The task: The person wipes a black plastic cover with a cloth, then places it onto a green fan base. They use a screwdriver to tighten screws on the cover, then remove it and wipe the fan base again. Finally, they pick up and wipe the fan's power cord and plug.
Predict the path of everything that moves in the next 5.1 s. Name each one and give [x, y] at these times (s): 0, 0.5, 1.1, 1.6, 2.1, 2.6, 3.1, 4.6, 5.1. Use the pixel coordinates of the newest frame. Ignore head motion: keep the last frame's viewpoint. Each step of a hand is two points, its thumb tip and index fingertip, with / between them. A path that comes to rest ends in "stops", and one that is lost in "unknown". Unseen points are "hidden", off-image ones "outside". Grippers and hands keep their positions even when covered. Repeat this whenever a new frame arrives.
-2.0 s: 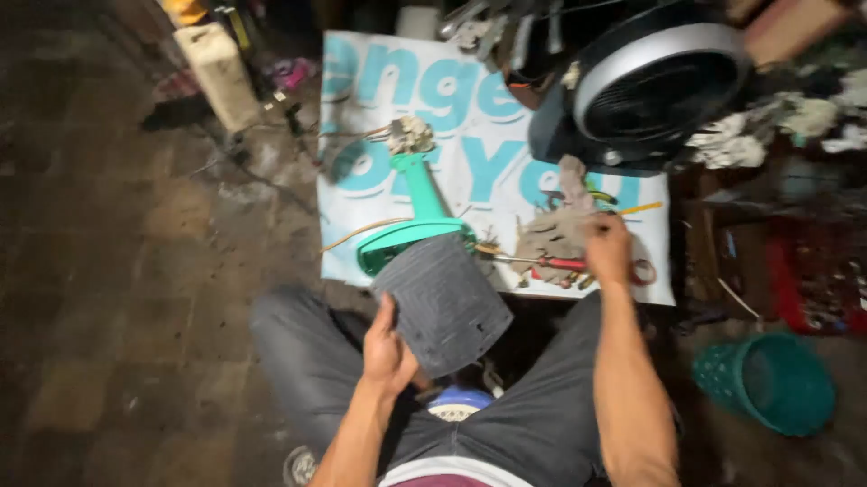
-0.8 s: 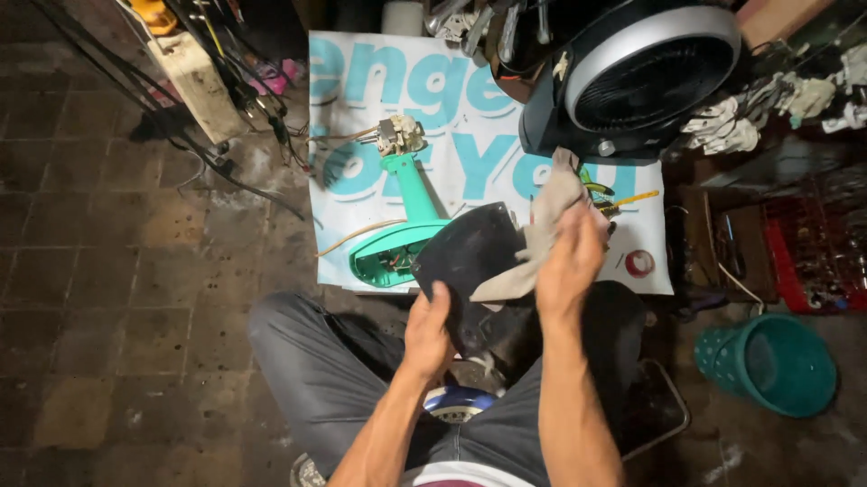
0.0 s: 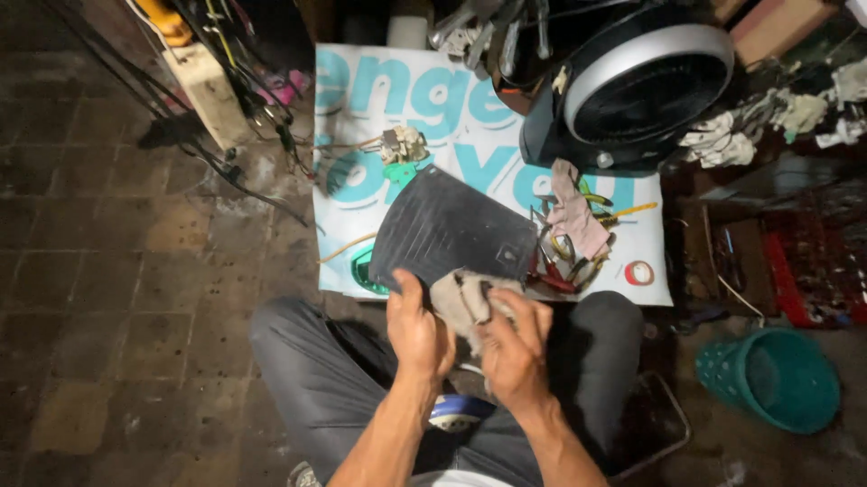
black plastic cover: [451, 241] [463, 277] [481, 311] [457, 308] [484, 256] [486, 262] [420, 228] [503, 314] [496, 302]
beige cloth: [467, 303] [539, 281] [551, 250] [561, 271] [462, 289] [553, 319] [467, 364] [442, 331] [440, 306]
left hand: [396, 272]/[417, 264] [404, 279]/[420, 272] [449, 289]/[448, 287] [416, 292]/[416, 277] [416, 272]/[425, 263] [453, 308]/[450, 273] [396, 277]/[405, 261] [489, 361]/[485, 353] [436, 346]/[460, 323]
right hand: [488, 322]/[481, 317] [569, 240]/[557, 242] [553, 251]/[577, 226] [581, 260]/[581, 257] [465, 329]/[448, 306] [549, 284]/[566, 261] [478, 369]/[476, 345] [450, 361]/[441, 356] [458, 330]/[453, 306]

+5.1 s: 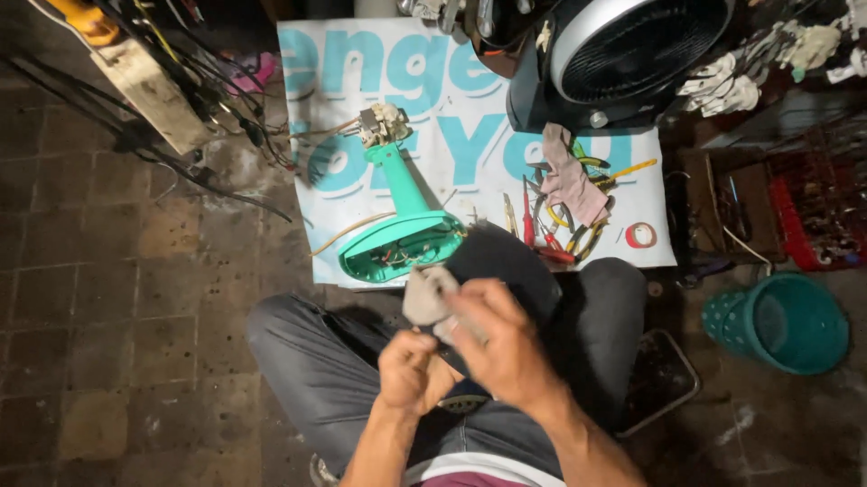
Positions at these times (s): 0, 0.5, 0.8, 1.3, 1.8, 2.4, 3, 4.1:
black plastic cover: [490, 287] [466, 292] [442, 307] [451, 341] [433, 314] [412, 266] [406, 258] [394, 179]
beige cloth: [431, 298] [445, 341] [570, 223] [556, 198] stops
green fan base: [409, 211] [409, 211] [409, 211] [409, 211] [409, 211] [409, 211] [399, 214] [351, 124]
left hand: [432, 338]/[455, 311] [417, 316]/[451, 321] [395, 310]/[410, 314] [443, 320]/[427, 323] [406, 305]/[410, 293] [374, 279]/[325, 264] [368, 272]/[343, 260] [340, 185]/[328, 184]
right hand: [451, 323]/[444, 297] [469, 369]/[461, 353] [583, 215]/[581, 206] [475, 301]/[469, 287] [475, 306]/[486, 275] [465, 265]/[465, 263] [451, 251]/[467, 246] [423, 128]/[433, 103]

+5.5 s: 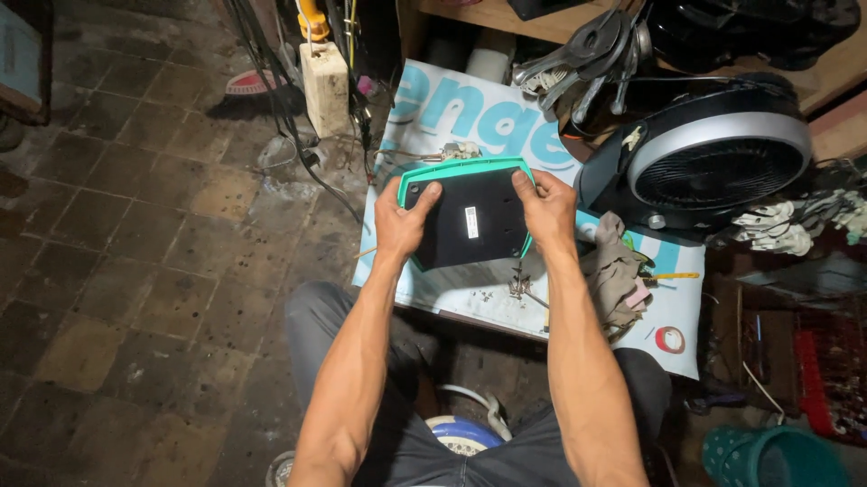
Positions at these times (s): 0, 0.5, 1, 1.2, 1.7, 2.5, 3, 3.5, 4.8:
black plastic cover: [469, 219] [473, 231] [485, 250] [478, 240] [473, 246] [469, 228] [474, 237] [487, 268] [489, 275]
green fan base: [461, 168] [476, 180] [517, 201] [509, 190] [501, 198] [490, 170] [493, 180] [499, 216] [502, 227]
small metal screw: hidden hidden hidden hidden hidden [527, 230] [526, 220] [530, 248] [523, 254]
left hand: [442, 183]/[425, 189] [463, 197]/[430, 159] [520, 214]/[493, 205] [507, 207]/[485, 194] [502, 217]/[487, 197] [487, 190]/[470, 180] [490, 200]/[472, 192] [494, 246]/[475, 228] [492, 254]/[474, 237]
right hand: [521, 175]/[520, 174] [520, 185]/[523, 182] [526, 206]/[533, 198] [562, 256]/[561, 254] [487, 299]/[486, 296] [523, 237]/[530, 229] [523, 226]/[530, 219] [528, 250]/[531, 254] [524, 255]/[521, 263]

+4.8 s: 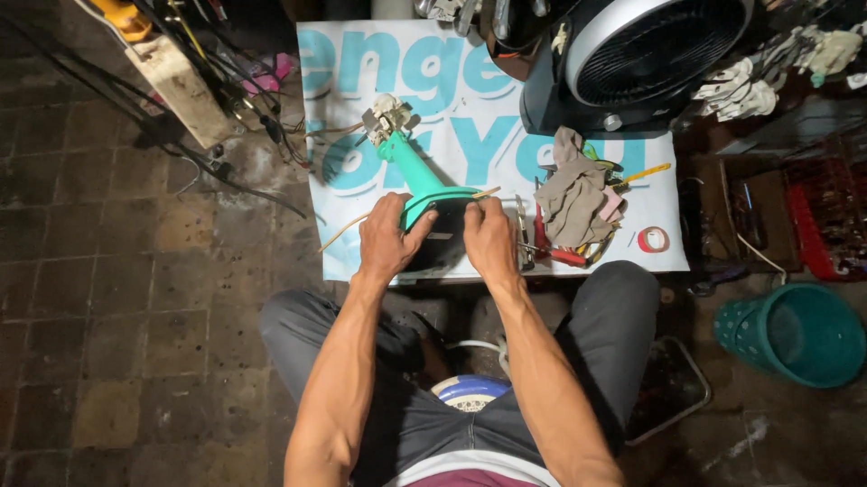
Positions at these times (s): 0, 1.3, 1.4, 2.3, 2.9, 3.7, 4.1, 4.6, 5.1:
right hand: [473, 205]/[475, 213] [472, 255]/[475, 254] [475, 245]/[481, 237] [442, 207]/[445, 202] [444, 202]/[449, 206] [440, 208]/[448, 217] [440, 211]/[449, 214] [523, 243]/[518, 247] [468, 245]/[467, 250]

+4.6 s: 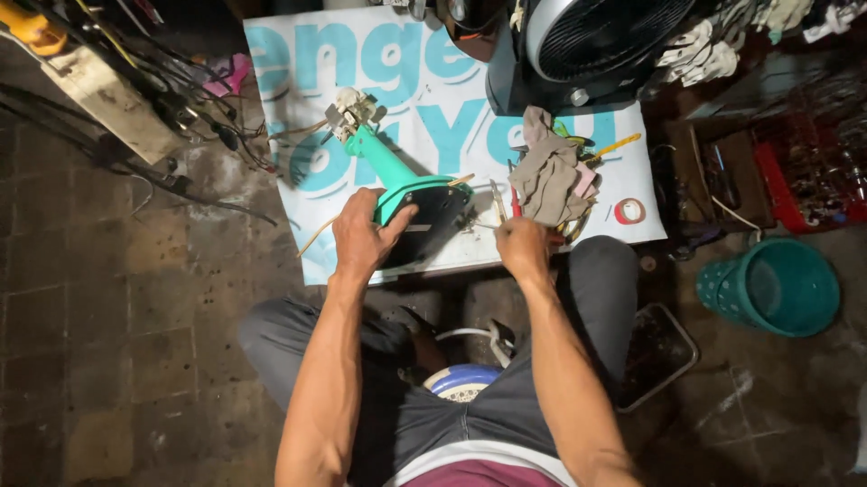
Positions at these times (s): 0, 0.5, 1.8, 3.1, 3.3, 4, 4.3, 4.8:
left hand: [414, 210]/[385, 198] [408, 209]/[383, 199] [416, 230]/[380, 212] [416, 230]/[377, 214] [416, 230]/[378, 214] [415, 230]/[378, 213] [415, 234]/[373, 216] [403, 239]/[372, 209]
right hand: [500, 228]/[496, 232] [445, 236]/[446, 241] [460, 205]/[469, 201] [464, 207]/[467, 204] [461, 205]/[464, 211] [470, 203]/[469, 206] [468, 209]/[467, 213] [441, 234]/[448, 229]

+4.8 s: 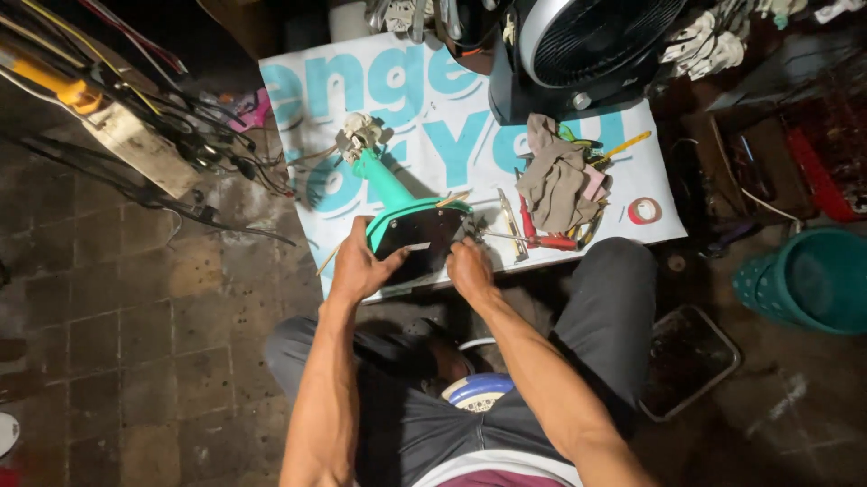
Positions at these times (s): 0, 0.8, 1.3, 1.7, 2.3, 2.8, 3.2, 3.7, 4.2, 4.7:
left hand: [409, 252]/[379, 225] [401, 265]/[375, 260] stops
right hand: [451, 245]/[459, 240] [433, 276]/[443, 269] [432, 274]/[438, 272] [434, 275]/[440, 272] stops

